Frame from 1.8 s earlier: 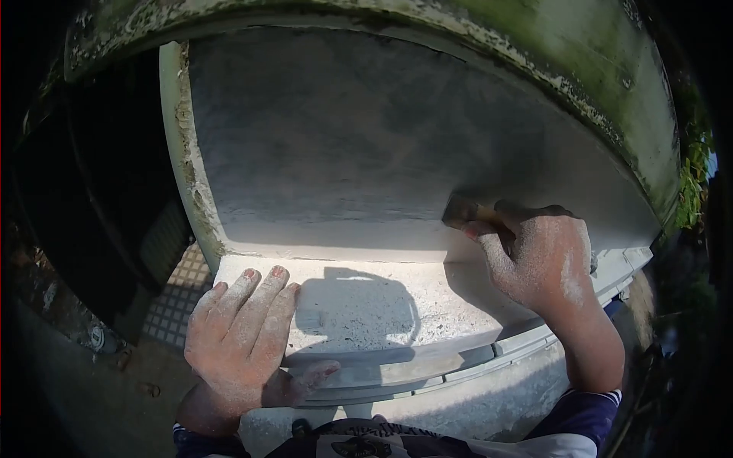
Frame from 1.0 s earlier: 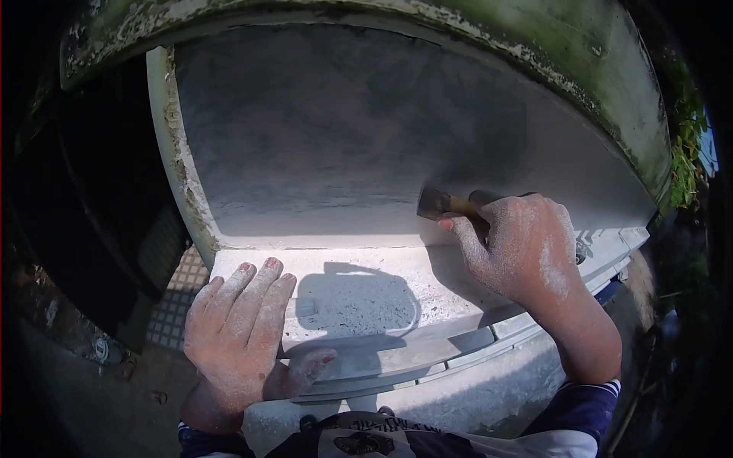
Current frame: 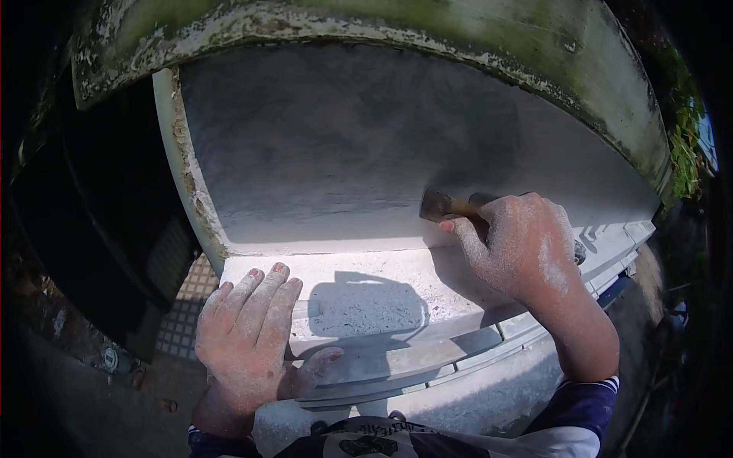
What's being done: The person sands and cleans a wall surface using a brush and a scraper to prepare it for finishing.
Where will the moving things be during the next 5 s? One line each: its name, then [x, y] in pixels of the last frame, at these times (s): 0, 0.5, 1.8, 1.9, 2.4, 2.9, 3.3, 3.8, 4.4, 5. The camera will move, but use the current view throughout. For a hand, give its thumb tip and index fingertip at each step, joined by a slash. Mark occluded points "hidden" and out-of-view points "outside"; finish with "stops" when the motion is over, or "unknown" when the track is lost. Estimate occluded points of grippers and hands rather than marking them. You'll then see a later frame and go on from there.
yellow and black handled scraper: [460, 208] [435, 202] [482, 195] [438, 208] [472, 196] [441, 204] [418, 211] [461, 192] [434, 207] [423, 215]
left hand: [343, 341]/[289, 286] [345, 338]/[289, 283] [337, 339]/[282, 288] [340, 343]/[284, 292] [332, 340]/[280, 288] [329, 337]/[283, 288] [334, 336]/[287, 284] [338, 337]/[286, 285] [298, 314]/[285, 285] [328, 336]/[283, 282]
right hand: [467, 226]/[483, 235] [449, 214]/[469, 225] [472, 207]/[486, 218] [443, 222]/[462, 227] [451, 213]/[474, 228] [439, 224]/[459, 231] [420, 230]/[445, 239] [447, 204]/[469, 217] [429, 224]/[450, 225] [418, 230]/[446, 234]

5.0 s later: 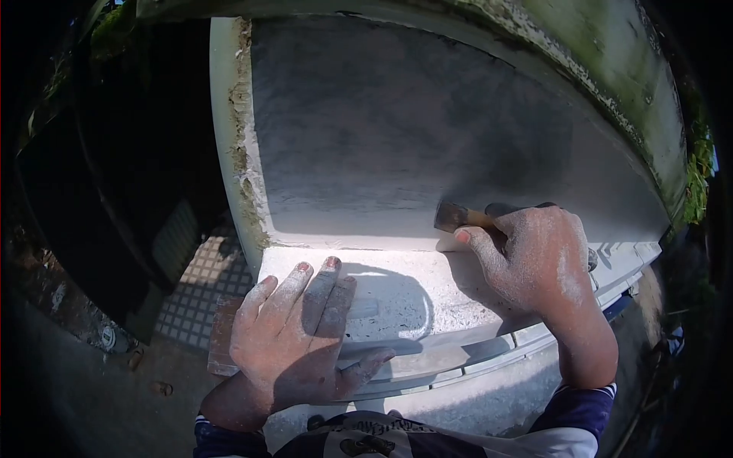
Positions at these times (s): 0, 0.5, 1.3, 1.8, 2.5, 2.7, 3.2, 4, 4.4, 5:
yellow and black handled scraper: [478, 219] [460, 233] [513, 196] [483, 218] [507, 200] [473, 226] [494, 211] [478, 209] [473, 209] [473, 213]
left hand: [375, 336]/[333, 277] [399, 342]/[352, 279] [373, 336]/[331, 282] [386, 339]/[338, 282] [383, 340]/[340, 280] [383, 338]/[341, 280] [388, 340]/[339, 282] [379, 354]/[344, 287] [378, 348]/[348, 282] [383, 354]/[350, 284]
right hand: [475, 233]/[495, 239] [462, 245]/[479, 250] [508, 212]/[518, 218] [484, 231]/[501, 239] [494, 213]/[512, 223] [476, 233]/[495, 238] [489, 222]/[513, 240] [464, 219]/[493, 245] [468, 224]/[495, 245] [460, 226]/[487, 244]

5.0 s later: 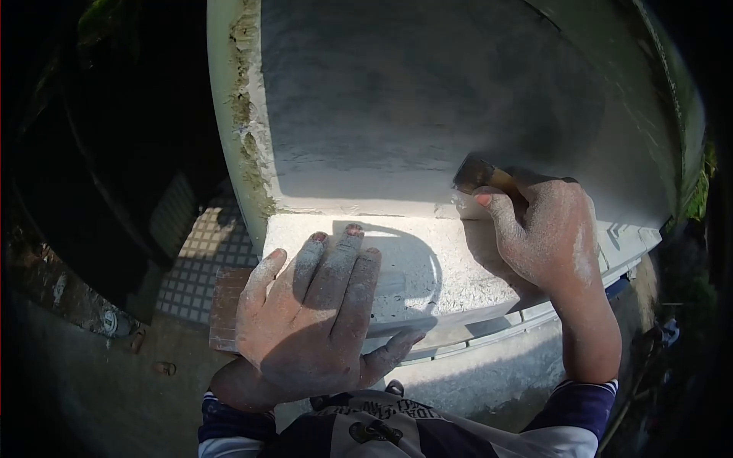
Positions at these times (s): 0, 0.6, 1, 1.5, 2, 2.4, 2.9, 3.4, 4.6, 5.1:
yellow and black handled scraper: [500, 180] [521, 185] [505, 181] [498, 208] [513, 184] [490, 207] [509, 181] [525, 186] [517, 182] [470, 185]
left hand: [404, 334]/[370, 256] [396, 326]/[358, 254] [398, 323]/[360, 255] [401, 318]/[366, 253] [405, 317]/[361, 263] [395, 320]/[364, 264] [398, 325]/[367, 258] [401, 328]/[357, 253] [401, 332]/[355, 252] [407, 330]/[364, 256]
right hand: [487, 192]/[512, 214] [507, 196]/[525, 211] [498, 196]/[517, 206] [485, 217]/[512, 224] [496, 198]/[524, 204] [488, 225]/[497, 213] [510, 214]/[494, 188] [520, 218]/[499, 186] [507, 219]/[486, 182] [480, 224]/[443, 185]

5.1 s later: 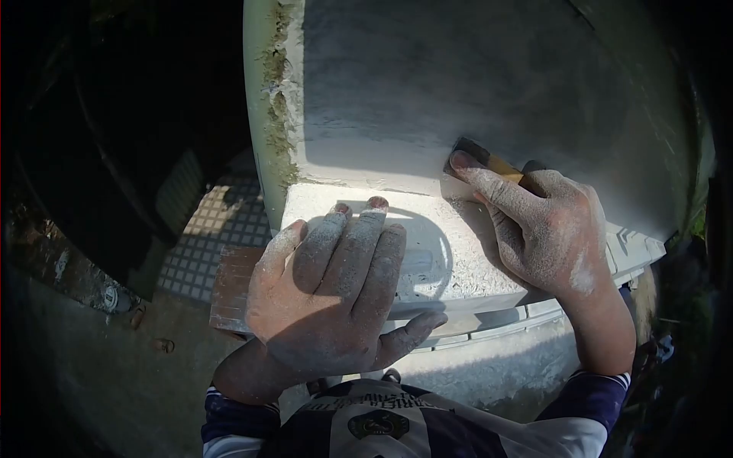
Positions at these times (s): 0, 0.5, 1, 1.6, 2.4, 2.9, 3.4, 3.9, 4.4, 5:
yellow and black handled scraper: [499, 168] [544, 336] [503, 358] [462, 317] stops
folded grey sandpaper: [416, 259] [416, 259] [410, 270] [496, 202] [581, 159] [563, 169] [575, 155] [587, 141] [599, 127] [566, 139]
left hand: [429, 312]/[392, 231] [404, 299]/[393, 252] [395, 299]/[398, 255] [494, 241]/[519, 213] [576, 189]/[588, 173] [549, 196]/[569, 181] [566, 198]/[580, 183] [559, 199]/[566, 185] [588, 161]/[590, 153] [554, 158]/[557, 147]
right hand: [506, 209]/[473, 166] [534, 348]/[559, 306] [496, 361]/[501, 350] [458, 320]/[456, 316] [462, 319]/[457, 311] [458, 319]/[455, 317] [460, 318]/[457, 314] [457, 322]/[453, 312] [457, 322]/[453, 317] [459, 321]/[457, 317]

